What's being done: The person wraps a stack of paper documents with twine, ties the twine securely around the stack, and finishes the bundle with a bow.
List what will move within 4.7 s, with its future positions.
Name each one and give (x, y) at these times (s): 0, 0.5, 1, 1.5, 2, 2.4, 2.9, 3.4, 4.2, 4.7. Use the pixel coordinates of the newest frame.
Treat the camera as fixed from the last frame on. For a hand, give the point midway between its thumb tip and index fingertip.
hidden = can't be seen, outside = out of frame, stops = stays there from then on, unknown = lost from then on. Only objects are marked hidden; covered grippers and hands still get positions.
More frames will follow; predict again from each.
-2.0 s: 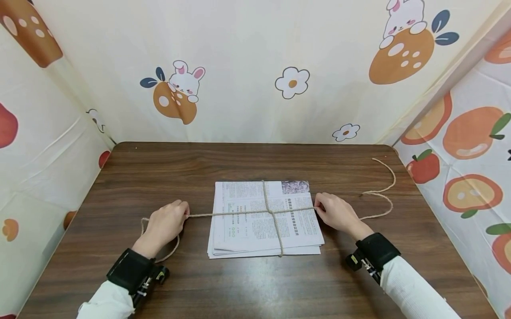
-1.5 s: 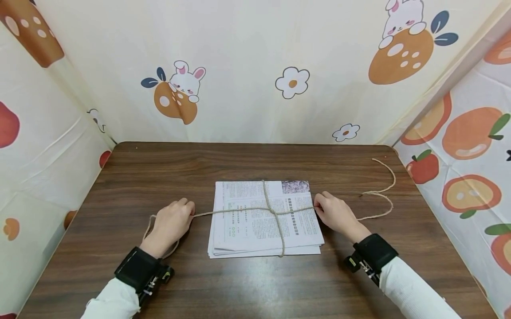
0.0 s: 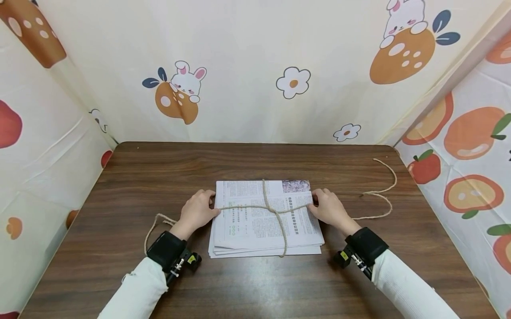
stack of folded newspapers: (266, 218) (266, 218) (267, 217) (267, 221) (268, 205) (269, 179) (271, 175) (269, 198) (269, 213) (268, 216)
length of brown twine: (272, 210) (273, 209) (272, 209) (272, 213) (275, 200) (275, 179) (276, 173) (275, 196) (269, 213) (270, 215)
left hand: (216, 203) (218, 202) (218, 203) (214, 201) (215, 189) (214, 168) (210, 170) (217, 201) (218, 224) (215, 232)
right hand: (312, 202) (313, 198) (313, 196) (314, 199) (320, 186) (324, 168) (327, 170) (332, 204) (328, 228) (321, 229)

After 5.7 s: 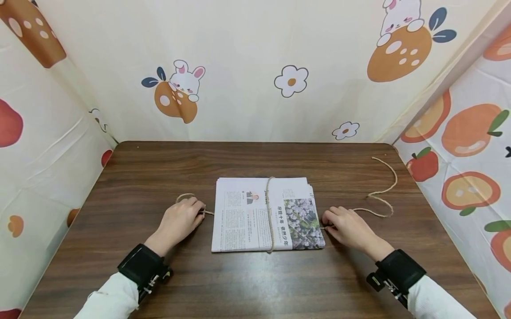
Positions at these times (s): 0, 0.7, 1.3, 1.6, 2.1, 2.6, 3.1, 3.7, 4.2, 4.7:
left hand: (201, 213) (192, 218) (186, 222) (186, 222) (192, 220) (181, 202) (178, 203) (189, 191) (219, 186) (247, 187)
right hand: (327, 228) (331, 221) (334, 216) (336, 216) (331, 215) (324, 211) (307, 211) (285, 211) (271, 200) (260, 189)

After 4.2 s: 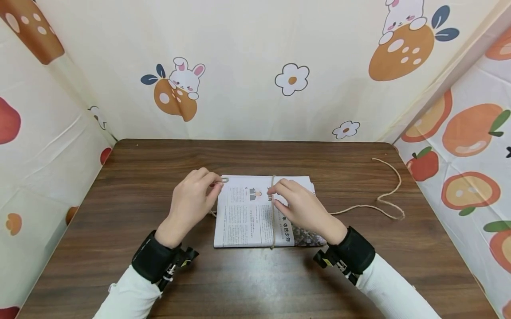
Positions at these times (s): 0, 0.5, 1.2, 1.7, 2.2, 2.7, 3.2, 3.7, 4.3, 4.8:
length of brown twine: (273, 211) (273, 211) (273, 207) (274, 204) (273, 202) (273, 200) (274, 199) (274, 199) (274, 201) (274, 195)
left hand: (219, 185) (248, 186) (256, 188) (258, 188) (261, 190) (255, 199) (238, 207) (233, 210) stops
right hand: (271, 199) (261, 188) (271, 190) (280, 185) (303, 175) (321, 172) (331, 176) (336, 182) (331, 194) (332, 194)

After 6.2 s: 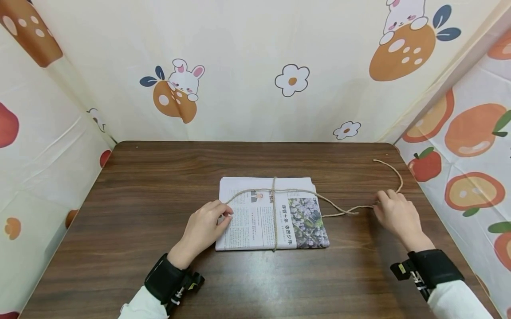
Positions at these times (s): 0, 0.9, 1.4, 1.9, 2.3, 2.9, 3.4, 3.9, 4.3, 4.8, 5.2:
right hand: (380, 205) (360, 208) (371, 188) (365, 184) (359, 181) (385, 192) (385, 205) (392, 198) (403, 190) (416, 185) (416, 182)

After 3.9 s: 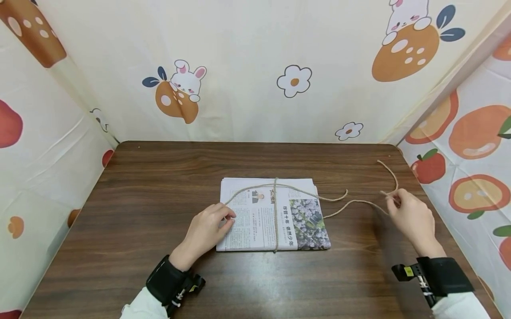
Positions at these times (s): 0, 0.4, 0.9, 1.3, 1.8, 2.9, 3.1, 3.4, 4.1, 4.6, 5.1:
left hand: (232, 221) (232, 221) (232, 221) (235, 219) (256, 209) (277, 205) (270, 198) (263, 191) (260, 169) (256, 164) (256, 166)
right hand: (394, 200) (405, 192) (419, 187) (419, 184) (364, 176) (315, 166) (320, 158) (320, 148) (300, 143) (294, 153) (285, 178)

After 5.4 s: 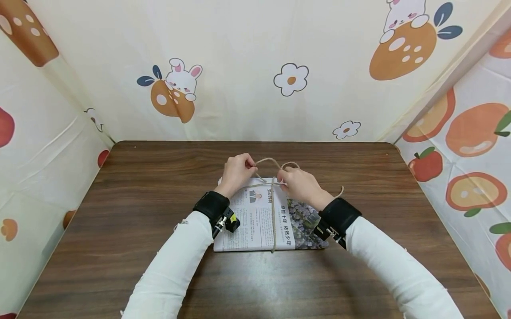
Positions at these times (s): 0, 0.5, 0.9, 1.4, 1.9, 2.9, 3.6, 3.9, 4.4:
length of brown twine: (273, 188) (273, 188) (272, 188) (272, 188) (272, 190) (275, 189) (273, 190) (272, 192) (272, 198)
left hand: (255, 168) (259, 175) (262, 180) (264, 184) (261, 186) (277, 203) (276, 218) (277, 227) (278, 238)
right hand: (280, 185) (278, 190) (279, 189) (279, 191) (281, 192) (286, 207) (298, 211) (321, 199) (330, 196)

